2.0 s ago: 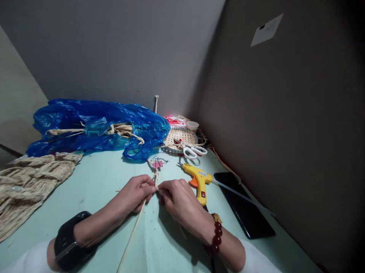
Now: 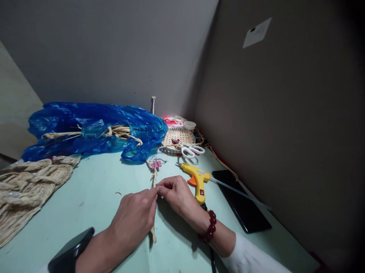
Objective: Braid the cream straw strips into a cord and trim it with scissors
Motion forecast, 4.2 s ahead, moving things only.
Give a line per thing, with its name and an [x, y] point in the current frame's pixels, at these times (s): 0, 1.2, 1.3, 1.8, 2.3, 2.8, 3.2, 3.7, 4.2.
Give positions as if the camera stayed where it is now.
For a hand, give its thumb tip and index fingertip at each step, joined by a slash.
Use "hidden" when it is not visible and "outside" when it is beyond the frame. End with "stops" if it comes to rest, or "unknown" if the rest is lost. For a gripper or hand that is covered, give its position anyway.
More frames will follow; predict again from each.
left hand: [154, 195]/[157, 204] [159, 192]/[150, 197] [158, 193]/[149, 198] [157, 188]/[147, 198] [157, 193]/[153, 204] [152, 194]/[146, 207] [157, 203]/[156, 214] [149, 186]/[147, 198] [158, 192]/[154, 198]
right hand: [158, 190]/[155, 199] [162, 193]/[161, 201] [164, 194]/[163, 202] [150, 214]/[147, 212] [157, 193]/[156, 206] [156, 191]/[157, 203] [158, 195]/[169, 202] [154, 192]/[152, 203] [161, 196]/[161, 210]

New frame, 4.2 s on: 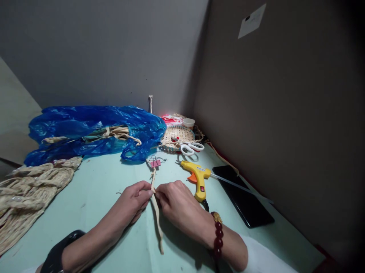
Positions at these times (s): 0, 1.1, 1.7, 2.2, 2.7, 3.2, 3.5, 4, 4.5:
left hand: [157, 190]/[154, 197] [156, 191]/[151, 201] [152, 192]/[147, 209] [156, 213]/[160, 226] [160, 189]/[155, 198] [157, 193]/[149, 206] [157, 195]/[151, 207] [155, 195]/[149, 207] [155, 197]/[152, 211]
right hand: [161, 195]/[162, 208] [155, 190]/[158, 199] [157, 192]/[159, 203] [153, 192]/[153, 206] [156, 195]/[157, 204] [161, 198]/[166, 210] [156, 206]/[155, 218] [151, 201]/[160, 213] [156, 199]/[159, 210]

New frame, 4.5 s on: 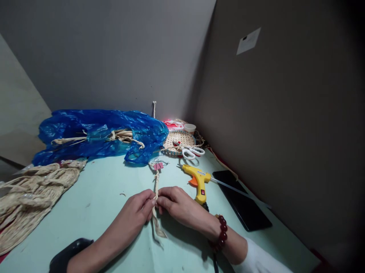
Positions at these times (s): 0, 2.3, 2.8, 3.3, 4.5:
left hand: [158, 198]/[155, 211] [150, 210]/[151, 212] [152, 205]/[149, 211] [160, 201]/[160, 211] [161, 193]/[158, 199]

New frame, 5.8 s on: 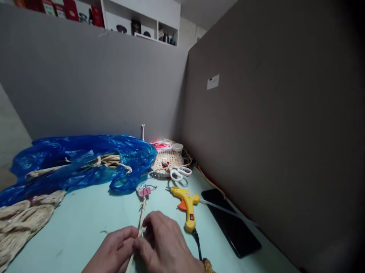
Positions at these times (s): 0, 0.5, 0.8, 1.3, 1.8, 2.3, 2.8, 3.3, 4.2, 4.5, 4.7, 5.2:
braided cream straw cord: [141, 224] [140, 225] [140, 228] [137, 233] [137, 229] [137, 229] [136, 233] [136, 229] [138, 232] [138, 229] stops
left hand: [144, 238]/[139, 247] [146, 238]/[141, 248] [144, 240]/[139, 236] [133, 239]/[131, 253] outside [141, 233]/[141, 243] [139, 241]/[132, 252] [140, 239]/[134, 251] [141, 244]/[136, 255] [139, 249]/[140, 256] [135, 251]/[130, 266] outside
right hand: [142, 244]/[144, 234] [146, 246]/[145, 255] [147, 239]/[140, 244] [138, 238]/[140, 251] [136, 240]/[140, 248] [138, 241]/[135, 259] [137, 262]/outside [137, 245]/[140, 245] [144, 243]/[140, 261] [140, 243]/[138, 265] [143, 239]/[139, 259] [136, 245]/[134, 261]

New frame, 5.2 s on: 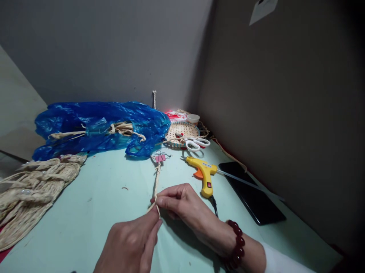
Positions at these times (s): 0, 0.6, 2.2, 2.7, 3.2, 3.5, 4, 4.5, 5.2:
loose cream straw strip: [231, 156] [231, 156] [220, 137] [212, 152] [197, 179] [181, 205] [170, 198] [172, 205] [164, 204]
left hand: [163, 225]/[165, 231] [165, 198]/[159, 207] unknown
right hand: [156, 202]/[155, 215] [161, 199]/[156, 213] [224, 147]/[222, 147] unknown

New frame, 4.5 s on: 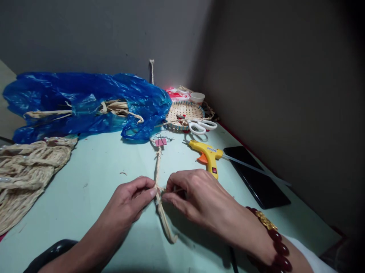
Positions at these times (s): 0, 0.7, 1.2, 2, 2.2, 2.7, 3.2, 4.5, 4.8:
loose cream straw strip: [174, 191] [168, 188] [164, 185] [210, 192] [213, 193] [162, 188] [162, 187] [147, 210] [111, 256]
right hand: [168, 196]/[173, 201] [168, 188]/[171, 193] [166, 190]/[166, 199] [166, 190]/[168, 203] [169, 192]/[172, 201] [166, 190]/[169, 205] [170, 190]/[171, 197] [142, 237]/[144, 230] [155, 194]/[160, 186]

